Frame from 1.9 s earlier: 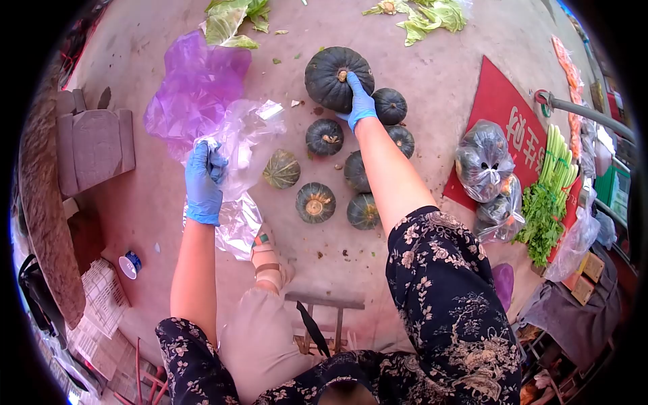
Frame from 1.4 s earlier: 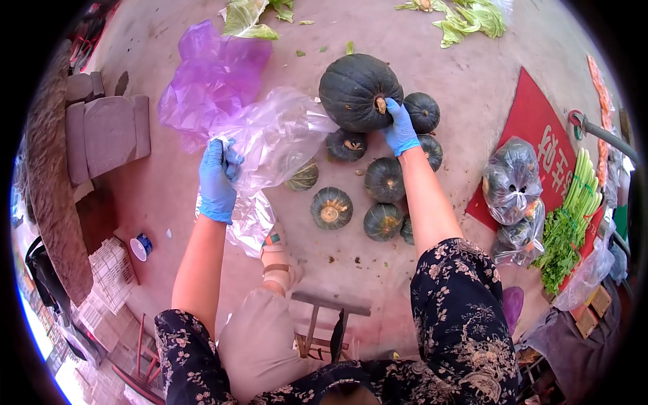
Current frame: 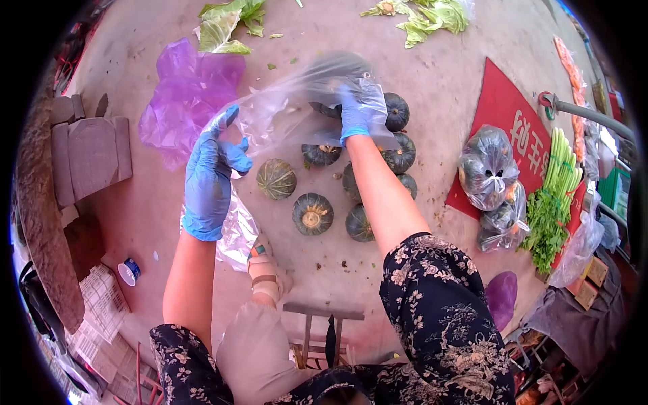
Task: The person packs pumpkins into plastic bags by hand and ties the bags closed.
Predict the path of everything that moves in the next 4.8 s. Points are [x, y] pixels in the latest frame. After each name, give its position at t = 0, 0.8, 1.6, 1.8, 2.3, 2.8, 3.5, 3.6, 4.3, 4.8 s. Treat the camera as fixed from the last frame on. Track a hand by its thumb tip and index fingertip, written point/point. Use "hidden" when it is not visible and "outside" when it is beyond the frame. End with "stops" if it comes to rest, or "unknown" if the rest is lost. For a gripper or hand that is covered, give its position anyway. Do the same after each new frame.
large dark green pumpkin: [337, 84] [352, 84] stops
clear plastic bag: [309, 103] [352, 104] [357, 110] [370, 95] [348, 106] [361, 102] [366, 106] [362, 102] [359, 100] [351, 102]
small dark green pumpkin: [352, 180] [352, 180] [370, 193] [362, 134] [298, 107] [285, 116] stops
small dark green pumpkin: [393, 111] [393, 111] [393, 111] [393, 111] [393, 111] [393, 111] [390, 117] [389, 114] [401, 122] [301, 111]
left hand: [212, 133]/[231, 112] [235, 103]/[262, 84] [266, 112]/[286, 90] [282, 117]/[292, 93] [264, 114]/[281, 93] [263, 110]/[276, 86] [270, 113]/[285, 92] [267, 115]/[283, 93] [263, 111]/[279, 90] [271, 129]/[285, 102]
right hand: [340, 85]/[355, 78] [409, 162]/[413, 153] [369, 196]/[370, 162] [357, 128]/[358, 102] [300, 112]/[303, 114] [451, 91]/[443, 76] [398, 111]/[409, 113] [390, 109]/[401, 115] [416, 112]/[407, 102] [305, 93]/[311, 96]

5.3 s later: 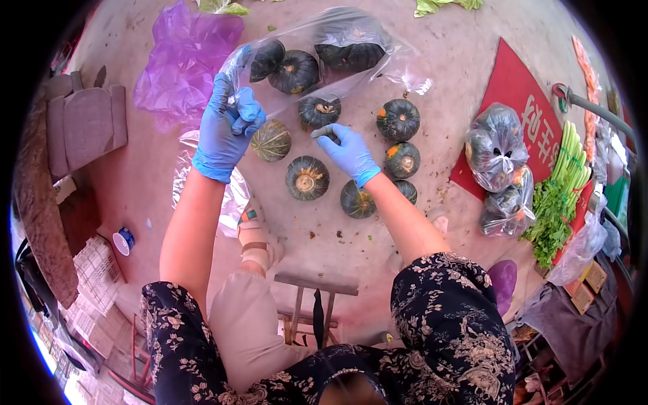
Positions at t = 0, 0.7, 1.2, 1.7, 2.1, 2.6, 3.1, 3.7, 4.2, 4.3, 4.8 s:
large dark green pumpkin: [349, 45] [349, 45] [349, 45] [349, 45] [349, 45] [349, 45] [349, 45] [318, 92] [336, 87] stops
clear plastic bag: [322, 59] [321, 57] [332, 51] [327, 55] [328, 56] [327, 47] [317, 48] [303, 93] [310, 90] [304, 90] [308, 98]
pale green striped pumpkin: [270, 140] [270, 138] [312, 80] [300, 73] [300, 73] [300, 73] [300, 73] [279, 117] hidden hidden hidden
small dark green pumpkin: [319, 110] [319, 110] [319, 110] [319, 110] [327, 108] [290, 46] [285, 38] [272, 70] hidden hidden hidden
left hand: [222, 72]/[252, 55] [218, 75]/[250, 56] [254, 85]/[271, 61] [249, 88]/[266, 63] [254, 88]/[265, 60] [256, 87]/[264, 59] [243, 86]/[254, 60] [241, 93]/[269, 62] [286, 97]/[297, 95] [300, 117]/[301, 123] [282, 113]/[291, 110]
right hand: [320, 140]/[319, 133] [269, 151]/[270, 117] [322, 76]/[320, 58] [341, 124]/[360, 113] [313, 121]/[339, 95] [272, 64]/[307, 33] [391, 43]/[392, 43] [333, 55]/[304, 49] [279, 126]/[278, 117] [274, 142]/[274, 129] [310, 118]/[315, 126]

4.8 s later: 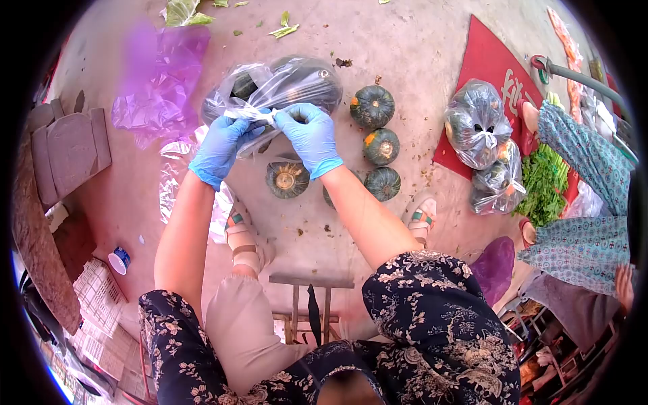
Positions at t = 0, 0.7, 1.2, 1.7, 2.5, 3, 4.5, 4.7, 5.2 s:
left hand: [249, 114]/[259, 110] [242, 115]/[255, 108] [230, 117]/[235, 117] [228, 117]/[220, 138] [278, 129]/[281, 113] [236, 106]/[244, 111] [264, 118]/[269, 110] [258, 118]/[251, 98] [300, 123]/[296, 119]
right hand: [278, 115]/[284, 122] [291, 121]/[283, 121] [300, 87]/[303, 100] [313, 94]/[310, 90] [274, 109]/[273, 119] [310, 92]/[309, 105] [280, 112]/[288, 107] [290, 110]/[298, 102] [309, 60]/[327, 60]

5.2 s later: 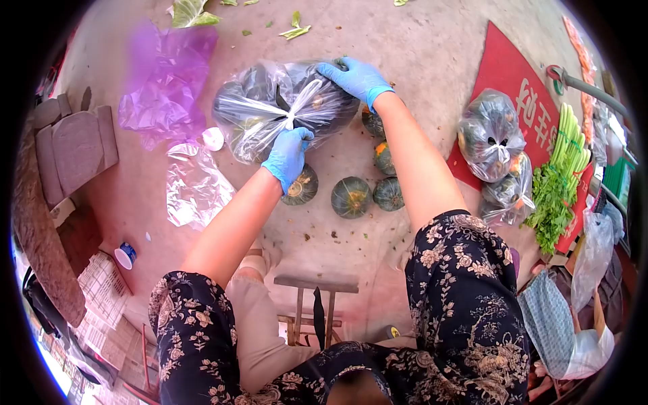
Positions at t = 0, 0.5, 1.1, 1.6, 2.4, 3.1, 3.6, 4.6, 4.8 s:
large dark green pumpkin: [324, 98] [298, 96] stops
left hand: [310, 132]/[305, 127] [313, 159]/[305, 131] [284, 123]/[282, 112] [282, 118]/[278, 111] [293, 122]/[290, 114] [286, 121]/[288, 114] [248, 111]/[257, 103] [220, 112]/[227, 103] [221, 113]/[238, 107]
right hand: [320, 67]/[340, 65] [342, 84]/[353, 78] [300, 118]/[305, 114] [291, 115]/[297, 107] [299, 117]/[300, 116] [308, 117]/[315, 119] [291, 133]/[293, 119] [380, 86]/[373, 78] [291, 138]/[271, 131]

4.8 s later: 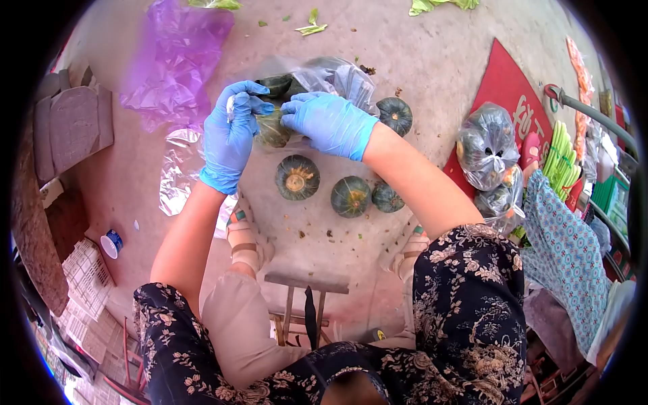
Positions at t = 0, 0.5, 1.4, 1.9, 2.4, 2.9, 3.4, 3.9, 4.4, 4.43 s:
large dark green pumpkin: [326, 84] [326, 84] [316, 107] [328, 100] [308, 101] [314, 93] stops
clear plastic bag: [307, 93] [301, 100] [293, 99] [304, 98] [292, 95] [294, 90] [302, 84] [293, 82] [306, 89] [304, 89]
pale green striped pumpkin: [271, 126] [271, 126] [278, 119] [266, 120] [266, 120] [266, 120] [261, 105] [257, 93] [263, 97] [263, 97]
left hand: [246, 93]/[261, 90] [234, 80]/[255, 81] [262, 101]/[289, 94] [222, 89]/[247, 75] [236, 94]/[262, 84] [251, 90]/[274, 79] [205, 70]/[235, 59] [216, 76]/[229, 64] [209, 85]/[238, 75] [217, 84]/[246, 74]
right hand: [306, 130]/[286, 121] [333, 106]/[294, 95] [320, 82]/[335, 85] [287, 127]/[278, 110] [310, 108]/[310, 77] [295, 97]/[319, 65] [259, 119]/[242, 96] [286, 106]/[272, 81] [322, 136]/[335, 119] [325, 130]/[336, 119]

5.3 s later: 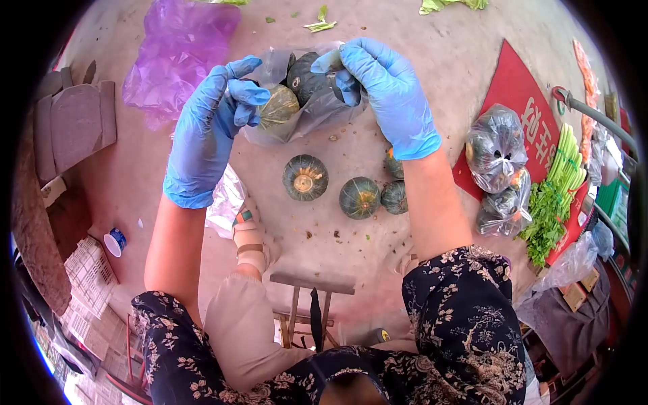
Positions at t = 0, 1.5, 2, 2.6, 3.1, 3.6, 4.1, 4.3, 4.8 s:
large dark green pumpkin: [314, 80] [332, 94] [331, 90] [326, 82] [332, 88] [338, 82] [333, 89] [324, 87] [322, 81]
clear plastic bag: [301, 96] [312, 93] [307, 90] [305, 83] [291, 91] [300, 86] [295, 91] [288, 93] [297, 87]
pale green striped pumpkin: [277, 106] hidden hidden [290, 105] [296, 111] [300, 117] [301, 126] [285, 117] hidden
left hand: [213, 69]/[255, 64] [303, 118]/[304, 108] [298, 109]/[295, 95] [308, 109]/[290, 80] [310, 117]/[292, 85] [315, 116]/[308, 66] [313, 125]/[310, 78] [296, 125]/[284, 94] [308, 110]/[301, 64]
right hand: [347, 52]/[325, 64] [426, 74]/[417, 69] [333, 97]/[352, 73] [336, 80]/[351, 61] [360, 62]/[346, 70] [337, 100]/[370, 61] [359, 72]/[352, 86] [339, 90]/[357, 81] [364, 92]/[374, 91]

